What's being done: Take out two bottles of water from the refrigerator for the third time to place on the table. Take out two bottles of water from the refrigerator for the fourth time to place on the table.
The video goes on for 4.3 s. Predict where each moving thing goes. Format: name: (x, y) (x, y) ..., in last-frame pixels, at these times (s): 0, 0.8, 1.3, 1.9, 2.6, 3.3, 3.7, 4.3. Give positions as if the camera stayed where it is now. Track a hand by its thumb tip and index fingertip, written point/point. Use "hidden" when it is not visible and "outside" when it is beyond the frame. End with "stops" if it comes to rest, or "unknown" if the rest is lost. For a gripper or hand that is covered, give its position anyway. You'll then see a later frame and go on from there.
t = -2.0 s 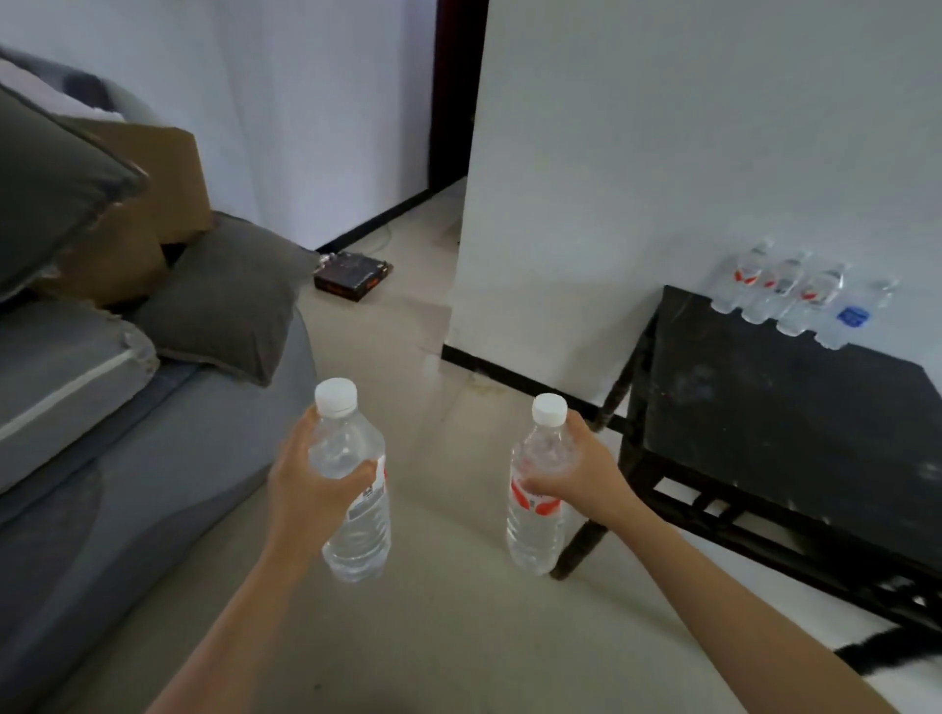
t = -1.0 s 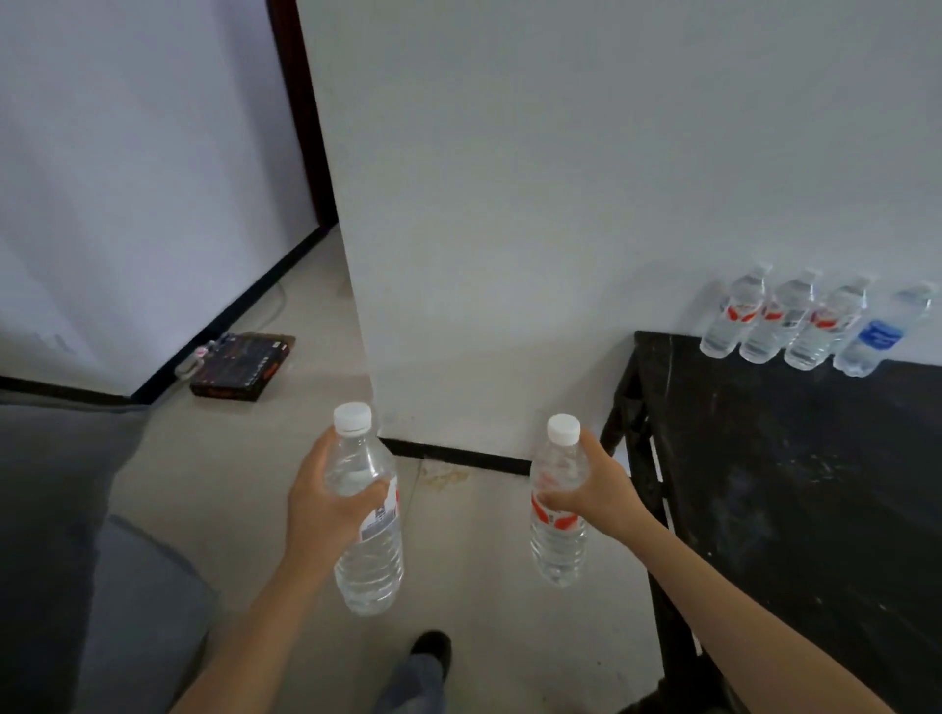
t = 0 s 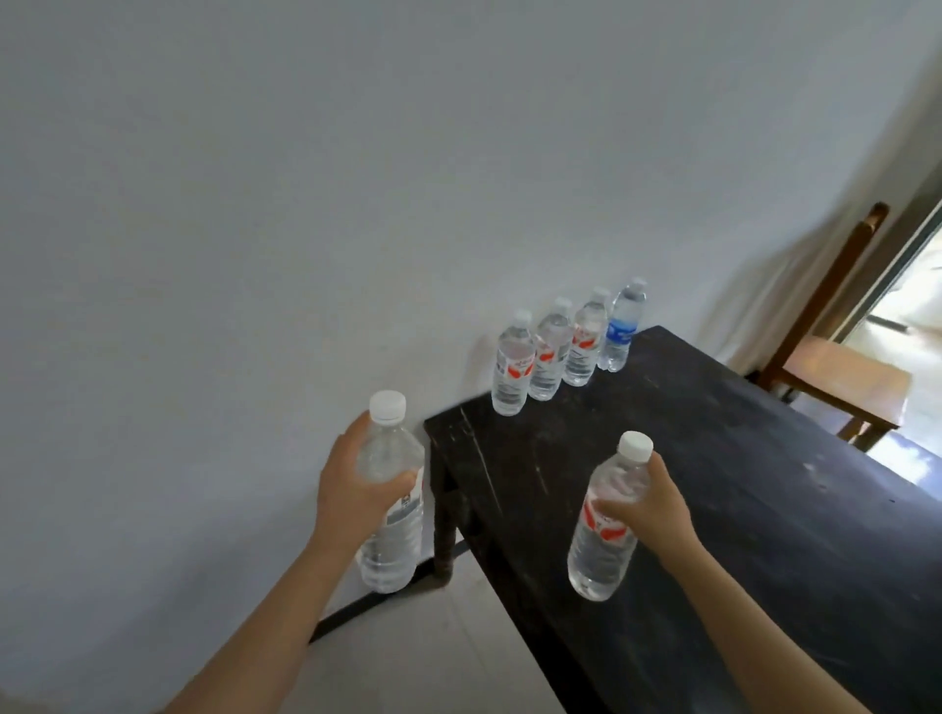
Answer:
clear water bottle with red and white label: (390, 496) (541, 413) (545, 406) (548, 402) (542, 400) (542, 400) (542, 400) hidden
clear water bottle with red and white label: (609, 518) (634, 438) (601, 391) (581, 381) (580, 381) (580, 381) (580, 381) hidden
left hand: (410, 474)/(379, 414) (559, 404)/(539, 371) (568, 395)/(550, 371) (572, 388)/(563, 357) (531, 426)/(503, 381) (575, 445)/(589, 419) (634, 697)/(690, 672) unknown
right hand: (590, 501)/(624, 457) (615, 417)/(647, 395) (583, 377)/(605, 356) (564, 371)/(590, 349) (626, 443)/(653, 407) (736, 586)/(826, 563) outside unknown

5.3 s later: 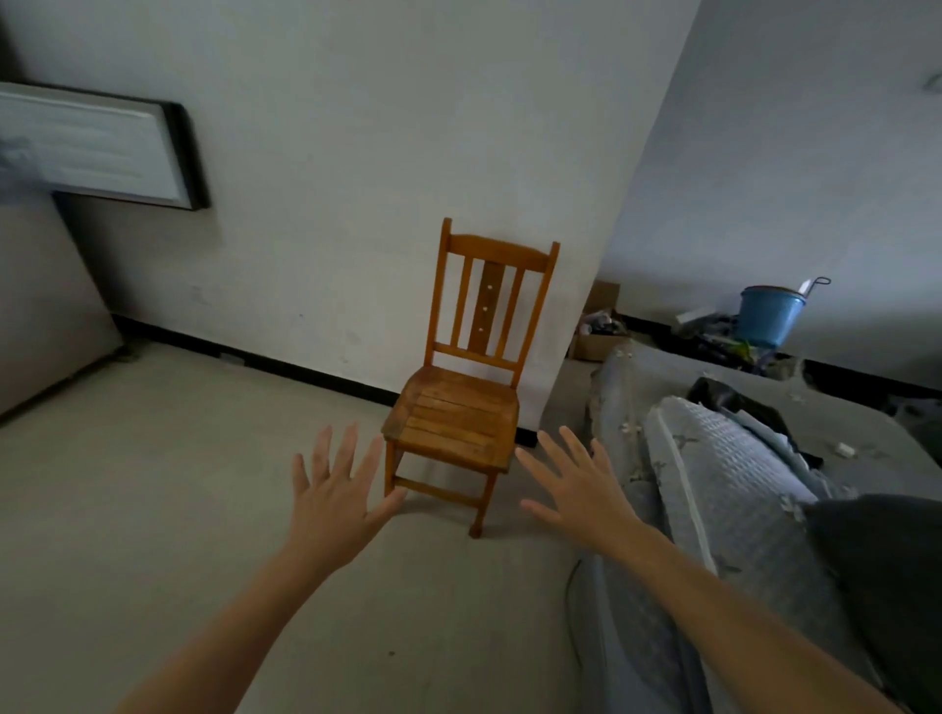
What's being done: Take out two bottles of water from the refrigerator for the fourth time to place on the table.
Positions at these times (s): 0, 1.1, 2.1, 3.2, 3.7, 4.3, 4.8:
left hand: (402, 490)/(377, 428) (265, 312)/(199, 334) (126, 173)/(67, 165) outside outside outside outside
right hand: (519, 476)/(532, 477) (353, 322)/(344, 313) (210, 186)/(217, 195) (43, 176)/(33, 168) (10, 146)/(1, 135) outside outside

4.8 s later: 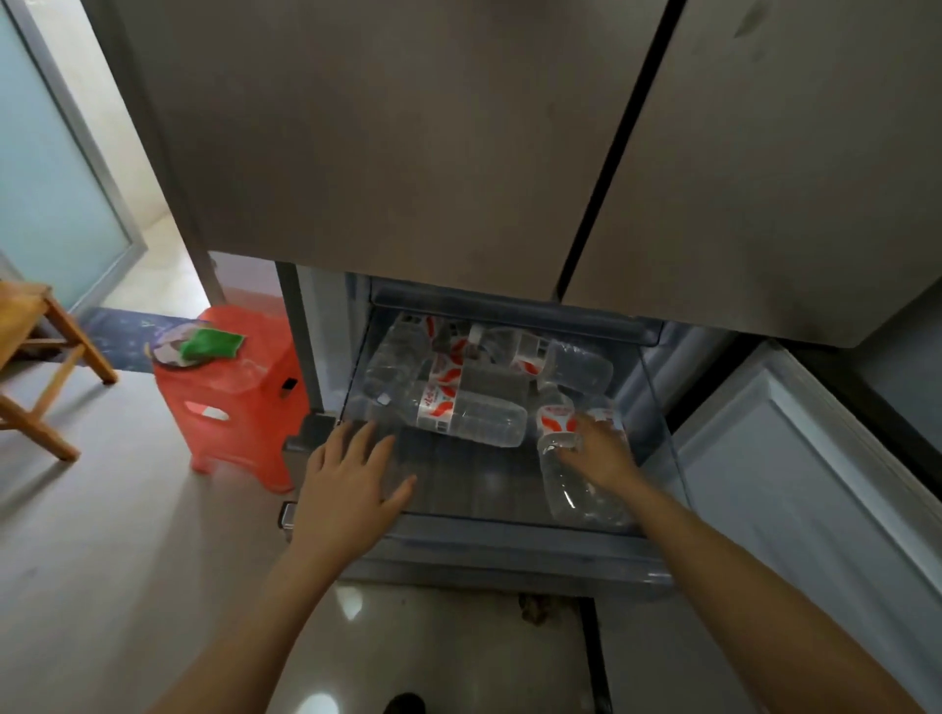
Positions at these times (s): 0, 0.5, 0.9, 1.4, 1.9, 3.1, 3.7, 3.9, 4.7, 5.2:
clear water bottle with red and white label: (561, 456) (567, 463) (574, 444) (512, 442) (463, 424) (451, 417) (461, 413) (474, 405) outside hidden
clear water bottle with red and white label: (606, 439) (606, 439) (606, 439) (606, 439) (608, 464) (587, 485) (605, 450) (621, 429) (333, 350) outside
left hand: (406, 482)/(379, 466) (419, 456)/(381, 465) (511, 441)/(495, 409) (529, 455)/(508, 408) (484, 413)/(450, 382) (476, 411)/(439, 382) (483, 410)/(447, 375) (489, 410)/(462, 373) outside unknown
right hand: (552, 445)/(566, 420) (539, 449)/(564, 387) (555, 466)/(573, 374) (515, 478)/(529, 378) (578, 448)/(614, 414) (565, 489)/(584, 439) (580, 457)/(611, 389) (595, 440)/(639, 362) (307, 396)/(304, 239) outside

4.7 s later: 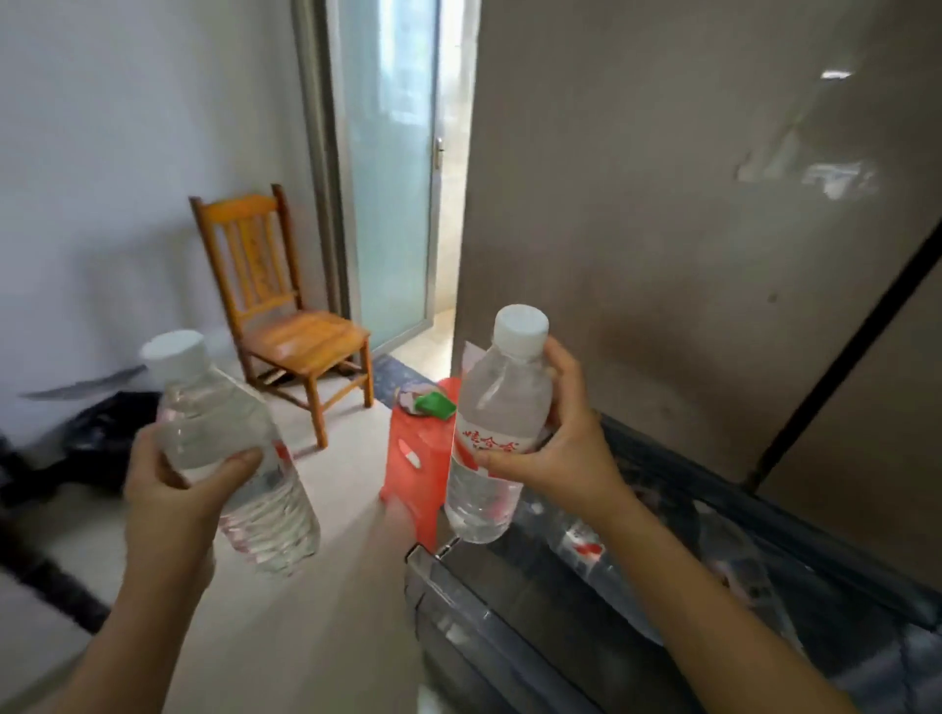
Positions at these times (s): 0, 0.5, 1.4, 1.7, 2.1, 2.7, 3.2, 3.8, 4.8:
clear water bottle with red and white label: (235, 459) outside hidden hidden hidden hidden hidden hidden hidden
clear water bottle with red and white label: (496, 428) (227, 632) hidden hidden hidden hidden hidden hidden hidden
left hand: (265, 450)/(214, 417) outside unknown
right hand: (465, 456)/(510, 344) (231, 627)/(213, 482) unknown

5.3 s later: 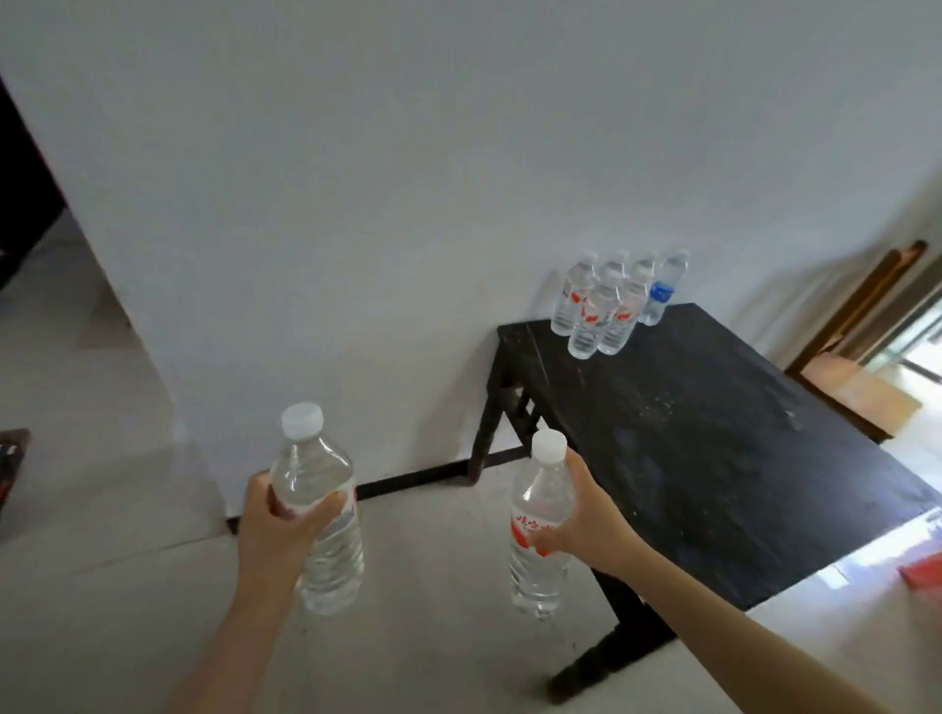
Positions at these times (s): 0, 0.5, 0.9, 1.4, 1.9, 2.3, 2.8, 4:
clear water bottle with red and white label: (318, 512) (468, 380) (543, 369) (657, 325) (670, 315) (667, 301) (655, 313) (655, 313)
clear water bottle with red and white label: (542, 526) (622, 409) (667, 401) (724, 360) (714, 330) (694, 307) (686, 310) (686, 310)
left hand: (354, 499)/(306, 475) (493, 373)/(457, 359) (567, 365)/(536, 350) (669, 337)/(657, 316) (682, 324)/(661, 314) (679, 313)/(664, 293) (673, 326)/(640, 309) (657, 345)/(658, 329)
right hand: (517, 528)/(539, 444) (605, 407)/(631, 352) (653, 392)/(681, 348) (702, 344)/(746, 320) (701, 318)/(740, 302) (680, 299)/(707, 291) (690, 315)/(723, 302) (730, 401)/(759, 383)

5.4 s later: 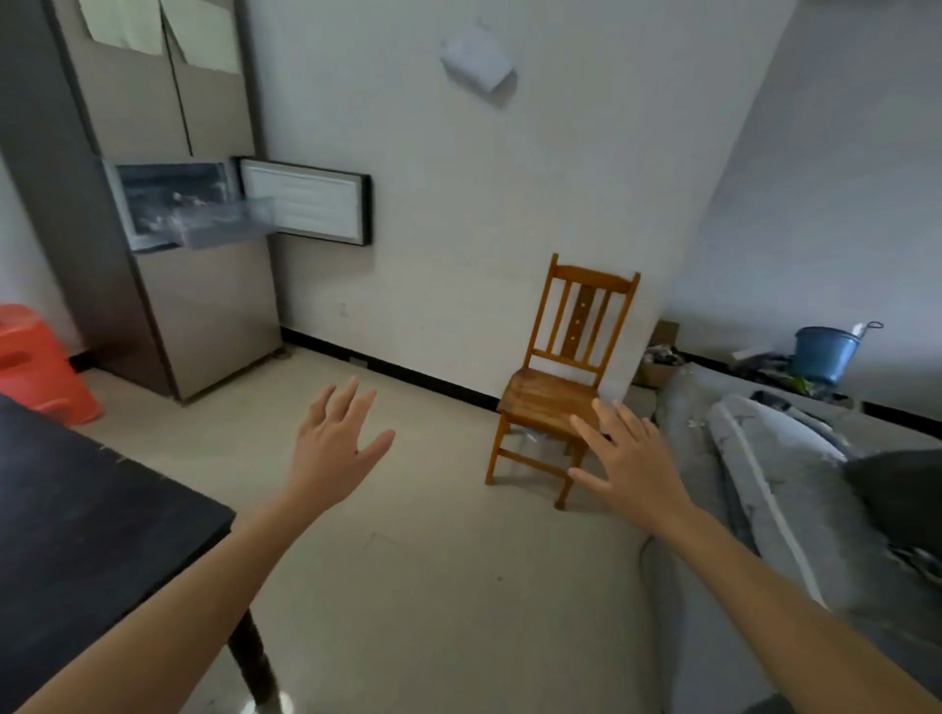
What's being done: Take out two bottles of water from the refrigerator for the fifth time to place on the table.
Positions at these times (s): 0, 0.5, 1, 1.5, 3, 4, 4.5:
left hand: (395, 426)/(369, 385) (494, 393)/(471, 358) (556, 324)/(532, 301) (569, 291)/(537, 281) (414, 252)/(391, 244) (316, 221)/(297, 211) (284, 216)/(263, 214)
right hand: (569, 465)/(579, 430) (633, 419)/(636, 414) (653, 342)/(653, 310) (634, 317)/(629, 296) (462, 268)/(452, 248) (358, 224)/(346, 212) (323, 215)/(314, 206)

